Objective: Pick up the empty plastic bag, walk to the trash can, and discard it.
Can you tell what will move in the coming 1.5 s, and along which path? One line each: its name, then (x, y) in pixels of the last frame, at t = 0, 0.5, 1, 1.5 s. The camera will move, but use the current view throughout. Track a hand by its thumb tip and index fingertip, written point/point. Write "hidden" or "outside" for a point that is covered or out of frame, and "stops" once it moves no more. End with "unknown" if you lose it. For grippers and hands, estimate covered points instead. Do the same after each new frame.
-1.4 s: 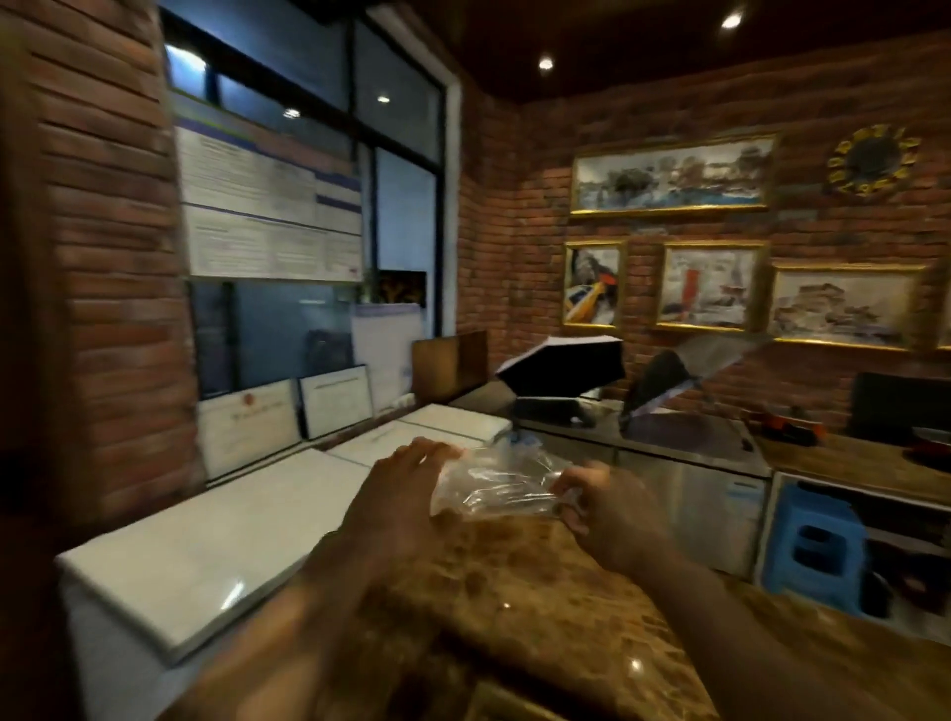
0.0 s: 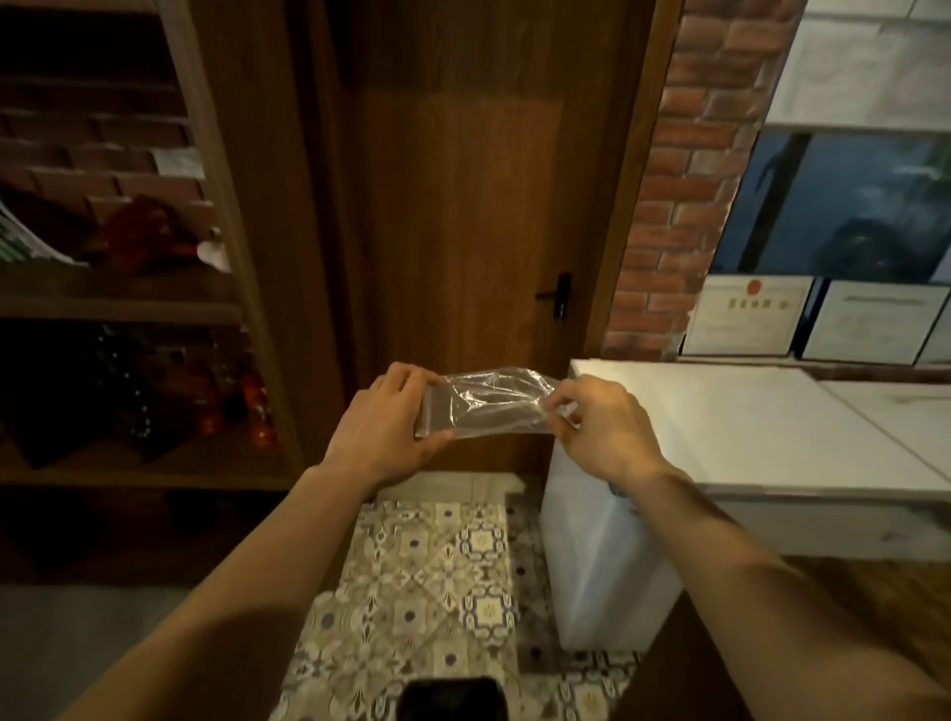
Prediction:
clear empty plastic bag: (495, 403) (481, 525) (454, 623) (459, 716)
left hand: (459, 435)/(440, 376) (453, 553)/(436, 503) (418, 646)/(415, 606) (402, 715)/(401, 684)
right hand: (551, 417)/(544, 409) (537, 538)/(529, 529) (499, 646)/(493, 634) outside

